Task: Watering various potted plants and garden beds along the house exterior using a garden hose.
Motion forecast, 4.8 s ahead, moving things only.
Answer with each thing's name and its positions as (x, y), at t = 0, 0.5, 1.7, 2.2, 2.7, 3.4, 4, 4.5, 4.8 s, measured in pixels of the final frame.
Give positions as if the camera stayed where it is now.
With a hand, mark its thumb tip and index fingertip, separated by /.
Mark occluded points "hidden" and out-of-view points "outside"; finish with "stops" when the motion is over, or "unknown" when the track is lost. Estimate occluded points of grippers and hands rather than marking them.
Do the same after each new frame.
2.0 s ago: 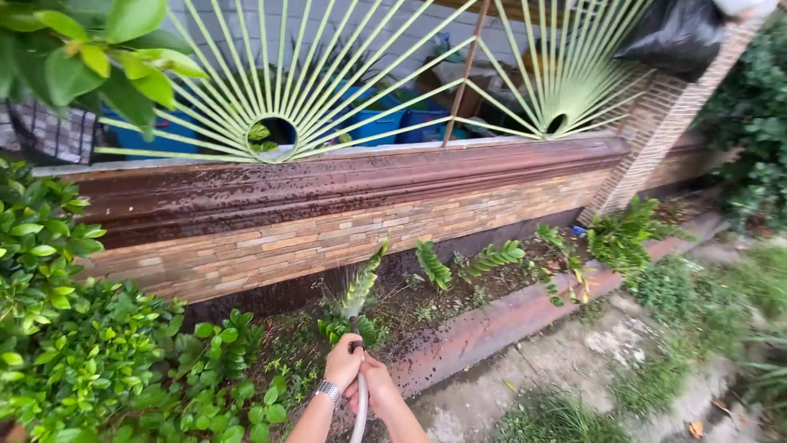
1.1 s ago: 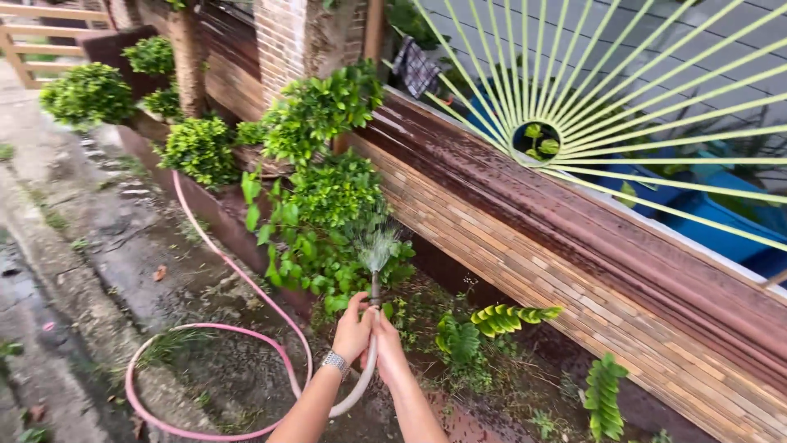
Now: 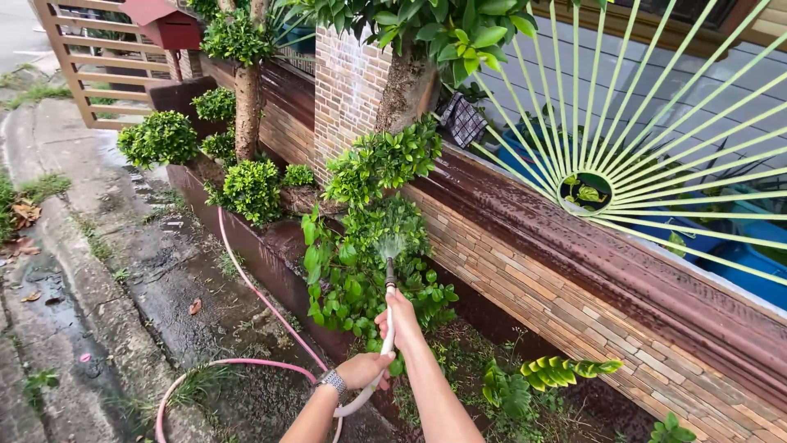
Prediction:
pink and white garden hose: (390, 326) (369, 305) (446, 360) (486, 395) (480, 400) (472, 400) (402, 364) (374, 359) (370, 349)
left hand: (393, 354)/(386, 377) (372, 328)/(371, 333) (444, 391)/(433, 394) (476, 429)/(461, 422) (471, 432)/(460, 386) (473, 402)/(477, 373) (407, 334)/(417, 324) (384, 325)/(384, 313) (380, 317)/(381, 304)
right hand: (389, 294)/(387, 288) (369, 272)/(367, 267) (454, 326)/(452, 321) (499, 367)/(496, 359) (495, 371)/(490, 362) (489, 371)/(486, 365) (409, 327)/(406, 317) (387, 310)/(370, 318) (379, 303)/(365, 313)

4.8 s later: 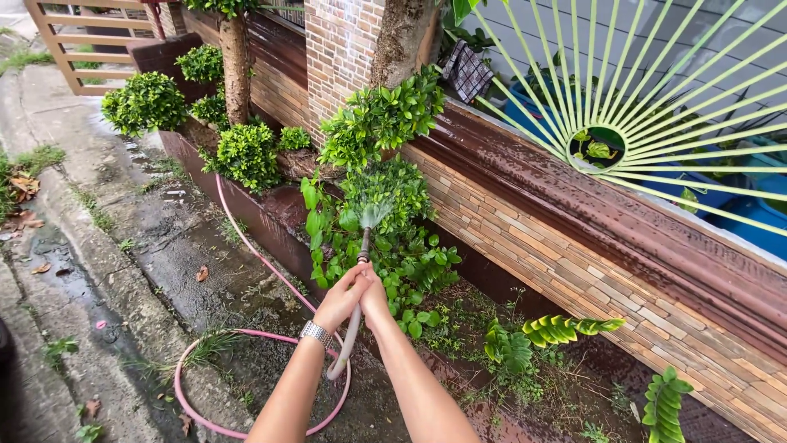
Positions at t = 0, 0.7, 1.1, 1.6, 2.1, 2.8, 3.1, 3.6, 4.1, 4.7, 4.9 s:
pink and white garden hose: (358, 308) (366, 303) (369, 308) (364, 303) (346, 295) (344, 287) (373, 284) (425, 295) (432, 312) (415, 309) (409, 304)
left hand: (366, 277)/(368, 264) (378, 270)/(377, 263) (378, 274)/(378, 266) (369, 272)/(370, 264) (350, 262)/(355, 258) (348, 254)/(354, 248) (375, 248)/(379, 243) (423, 257)/(421, 252) (429, 273)/(428, 270) (409, 272)/(408, 269) (403, 269)/(404, 265)
right hand: (367, 264)/(353, 274) (367, 269)/(357, 280) (368, 272)/(361, 281) (362, 274)/(353, 277) (346, 265)/(338, 266) (343, 259)/(335, 258) (369, 255)/(362, 255) (421, 264)/(407, 267) (424, 283)/(412, 286) (408, 283)/(395, 282) (402, 277)/(390, 276)

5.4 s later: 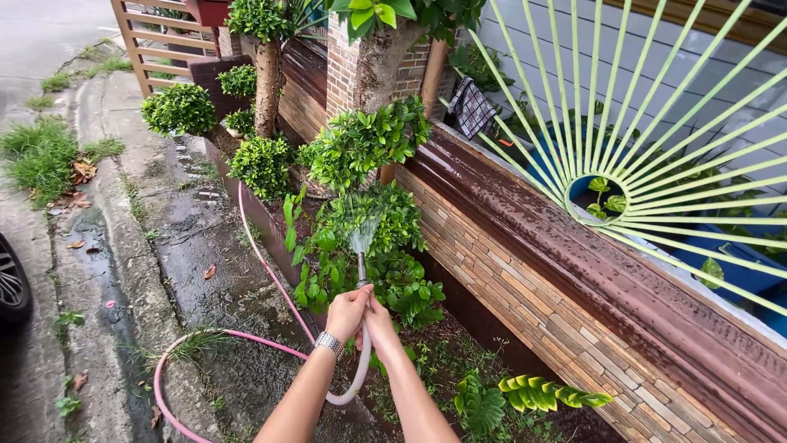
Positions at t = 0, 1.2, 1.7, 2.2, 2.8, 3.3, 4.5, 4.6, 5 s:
pink and white garden hose: (365, 329) (334, 305) (338, 305) (335, 306) (339, 310) (354, 314) stops
left hand: (366, 290)/(371, 289) (334, 268)/(340, 265) (337, 269)/(343, 266) (335, 269)/(341, 265) (340, 274)/(346, 269) (358, 278)/(362, 276) stops
right hand: (363, 300)/(356, 295) (331, 276)/(325, 272) (335, 278)/(331, 270) (333, 280)/(333, 268) (337, 283)/(335, 273) (354, 285)/(347, 282) (354, 288)/(344, 292) stops

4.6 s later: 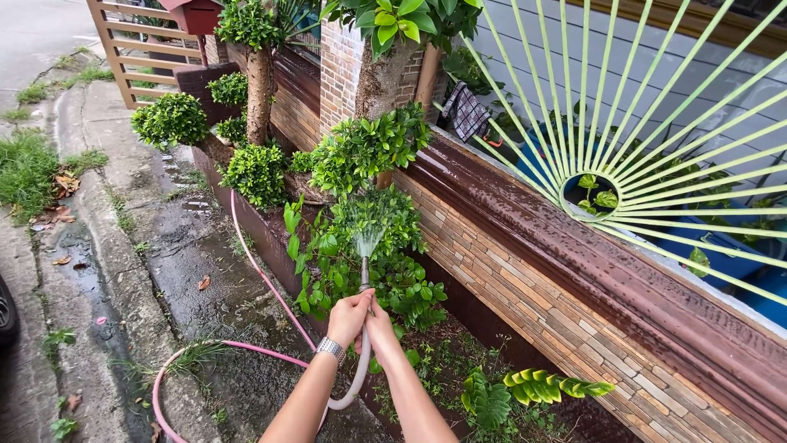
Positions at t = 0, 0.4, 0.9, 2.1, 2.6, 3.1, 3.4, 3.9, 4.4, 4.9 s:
pink and white garden hose: (365, 332) (363, 333) (360, 334) (359, 334) (358, 335) (350, 335) stops
left hand: (368, 296)/(371, 293) (365, 297)/(369, 293) (362, 297)/(366, 293) (361, 298)/(364, 294) (361, 299)/(365, 294) (352, 299)/(356, 293) (347, 298)/(352, 292) stops
right hand: (364, 302)/(354, 305) (362, 302)/(352, 304) (359, 303)/(350, 305) (359, 302)/(347, 311) (358, 305)/(350, 303) (349, 304)/(341, 304) (345, 305)/(340, 296) (343, 306)/(338, 298) (345, 306)/(339, 298) (345, 299)/(335, 302)

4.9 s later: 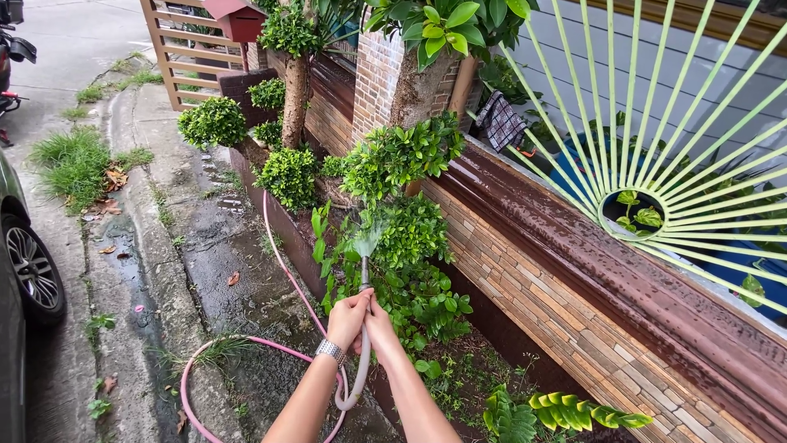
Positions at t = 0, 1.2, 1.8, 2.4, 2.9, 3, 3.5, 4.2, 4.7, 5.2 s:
pink and white garden hose: (365, 332) (368, 324) (370, 320) (335, 311) (302, 305) (297, 303) (286, 296) (289, 293) stops
left hand: (366, 296)/(371, 290) (371, 289)/(377, 285) (377, 286)/(383, 282) (338, 275)/(345, 271) (300, 269)/(309, 265) (295, 267)/(304, 262) (279, 263)/(288, 253) (284, 261)/(291, 253) stops
right hand: (365, 301)/(355, 303) (367, 297)/(369, 286) (372, 292)/(369, 286) (333, 283)/(337, 274) (297, 276)/(301, 266) (294, 276)/(302, 261) (278, 269)/(290, 252) (280, 265)/(286, 251) (281, 264)/(295, 248) (287, 264)/(295, 250)

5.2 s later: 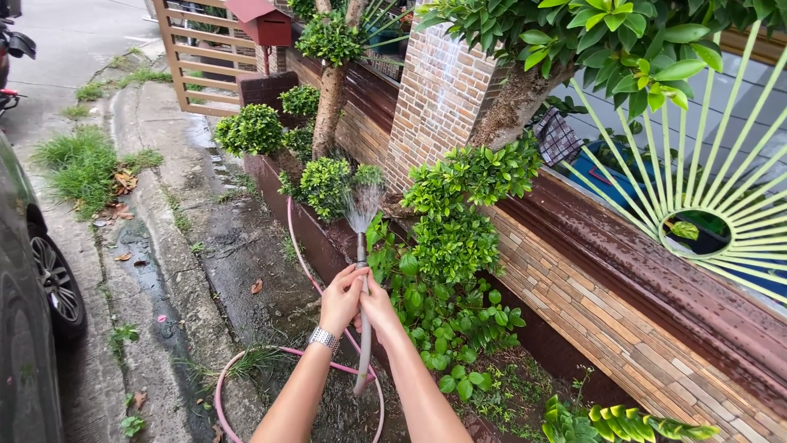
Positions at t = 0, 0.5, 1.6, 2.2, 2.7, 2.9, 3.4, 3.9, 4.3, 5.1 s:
pink and white garden hose: (365, 313) (398, 326) outside outside outside outside outside (519, 428) (541, 439) outside
left hand: (359, 278)/(365, 270) (398, 288)/(402, 280) (578, 424)/(577, 400) (590, 442)/(585, 415) (592, 436)/(588, 410) (578, 430)/(572, 404) (528, 415)/(522, 388) (530, 381)/(524, 353) (555, 395)/(553, 368) outside
right hand: (358, 284)/(361, 268) (394, 297)/(390, 285) (567, 429)/(551, 402) outside/(563, 426) (585, 435)/(564, 424) (567, 431)/(552, 415) (516, 424)/(507, 396) (519, 392)/(513, 360) (546, 400)/(531, 382) outside

